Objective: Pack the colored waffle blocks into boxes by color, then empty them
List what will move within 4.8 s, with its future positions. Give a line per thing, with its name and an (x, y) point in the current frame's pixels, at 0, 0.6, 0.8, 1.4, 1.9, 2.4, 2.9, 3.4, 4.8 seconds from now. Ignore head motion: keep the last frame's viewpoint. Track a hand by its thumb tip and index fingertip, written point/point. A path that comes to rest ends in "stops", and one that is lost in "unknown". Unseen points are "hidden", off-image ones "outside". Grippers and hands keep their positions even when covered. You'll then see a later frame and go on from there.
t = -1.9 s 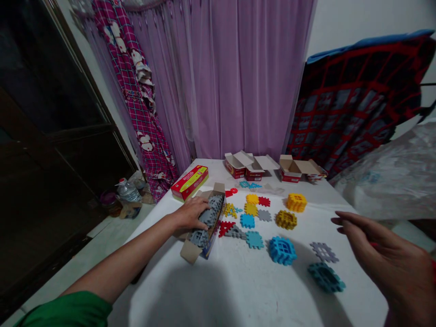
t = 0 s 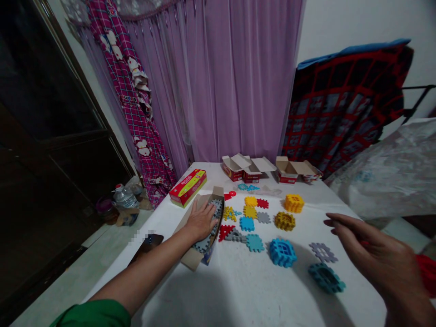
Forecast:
gray square waffle block: (263, 217) (263, 217) (263, 217) (263, 217) (265, 217) (258, 200) (211, 201) (214, 201) (214, 199)
left hand: (218, 219)/(219, 208) (216, 213)/(216, 204) (215, 210)/(216, 204) (262, 220)/(262, 214) (267, 224)/(263, 216) (260, 208)/(260, 195) (211, 207)/(216, 195) (212, 208)/(216, 197) (209, 210)/(211, 206)
right hand: (335, 227)/(329, 216) (343, 226)/(334, 216) (344, 227)/(336, 217) (349, 223)/(340, 215) (370, 224)/(360, 216) (358, 226)/(347, 215) (346, 226)/(339, 216) (344, 226)/(336, 215) (342, 225)/(334, 215)

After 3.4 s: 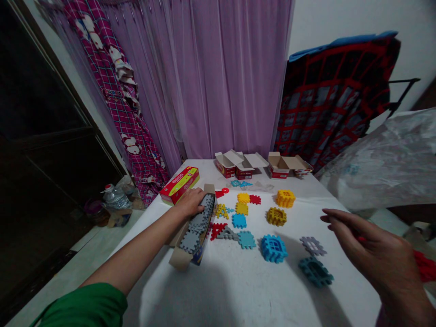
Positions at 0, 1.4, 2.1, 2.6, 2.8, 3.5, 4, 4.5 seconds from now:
gray open-frame waffle block: (313, 246) (313, 246) (313, 246) (310, 245) (319, 238) (194, 224) (192, 237) (192, 237)
left hand: (203, 207)/(208, 196) (200, 210)/(202, 205) (187, 205)/(186, 205) (184, 211)/(187, 210) (181, 215)/(185, 213) (173, 220)/(177, 217) (172, 221)/(175, 215) (171, 220)/(172, 216)
right hand: (332, 222)/(325, 212) (331, 221)/(323, 211) (315, 230)/(308, 226) (310, 244)/(317, 247) (313, 236)/(322, 239) (194, 239)/(192, 215) (243, 239)/(237, 238) (259, 261)/(252, 256)

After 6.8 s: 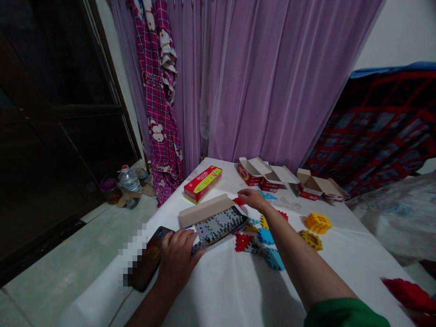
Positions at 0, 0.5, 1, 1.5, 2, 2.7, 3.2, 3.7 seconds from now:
left hand: (200, 247)/(198, 235) (198, 241)/(198, 236) (192, 246)/(187, 229) (181, 220)/(183, 218) (189, 237)/(191, 225) (195, 247)/(198, 243) (195, 246)/(200, 237) (201, 253)/(207, 223)
right hand: (238, 196)/(236, 195) (225, 183)/(226, 190) (233, 189)/(232, 191) (236, 195)/(235, 196) (243, 212)/(238, 207) (247, 218)/(239, 213) (245, 229)/(238, 217) (258, 229)/(252, 216)

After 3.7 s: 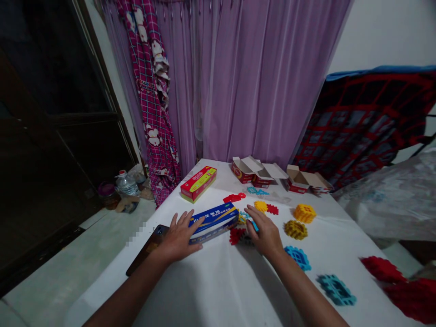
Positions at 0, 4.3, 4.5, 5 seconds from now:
long blue cardboard box: (213, 222) (198, 172) stops
red cardboard box with white interior: (243, 171) (221, 225) (220, 222) (221, 217)
left hand: (199, 246)/(203, 219) (196, 229)/(198, 235) (202, 233)/(206, 237) (217, 238)/(229, 235)

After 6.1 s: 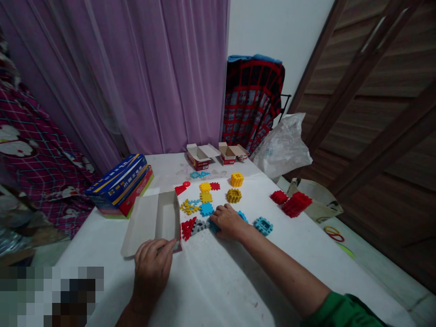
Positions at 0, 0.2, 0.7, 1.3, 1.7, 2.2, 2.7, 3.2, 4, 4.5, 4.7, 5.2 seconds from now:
teal square waffle block: (215, 225) (214, 225) (215, 224) (193, 198) (167, 205) (169, 212) stops
blue square waffle block: (206, 209) (206, 209) (206, 209) (206, 209) (206, 209) (206, 209) (206, 209) (205, 209) (168, 217) (169, 225) stops
right hand: (217, 234)/(213, 222) (217, 234)/(215, 222) (217, 235)/(218, 220) (191, 209)/(190, 195) (166, 214)/(169, 200) (189, 196)/(187, 196) (205, 213)/(212, 204) (206, 216)/(208, 204) (172, 227)/(167, 210) (186, 203)/(182, 205) (202, 188)/(201, 190) (194, 180)/(197, 176)

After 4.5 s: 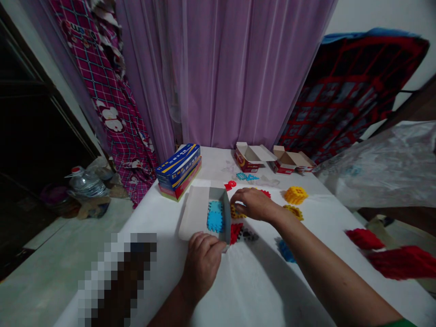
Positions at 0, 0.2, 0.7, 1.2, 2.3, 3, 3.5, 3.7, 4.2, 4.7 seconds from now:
small light blue waffle piece: (242, 176) (242, 176) (240, 176) (231, 183) (216, 224) (216, 229) (216, 229) (216, 229) hidden hidden
blue open-frame waffle block: (286, 248) (286, 248) (286, 248) (286, 248) (286, 248) (286, 248) (296, 247) (295, 233) (217, 222) (215, 233)
right hand: (237, 205)/(232, 205) (254, 194)/(251, 194) (240, 180)/(244, 177) (234, 190)/(232, 183) (222, 221)/(223, 224) (298, 245)/(301, 225) (299, 253)/(299, 236) (290, 241)/(287, 220) (224, 236)/(210, 209) (259, 221)/(248, 212)

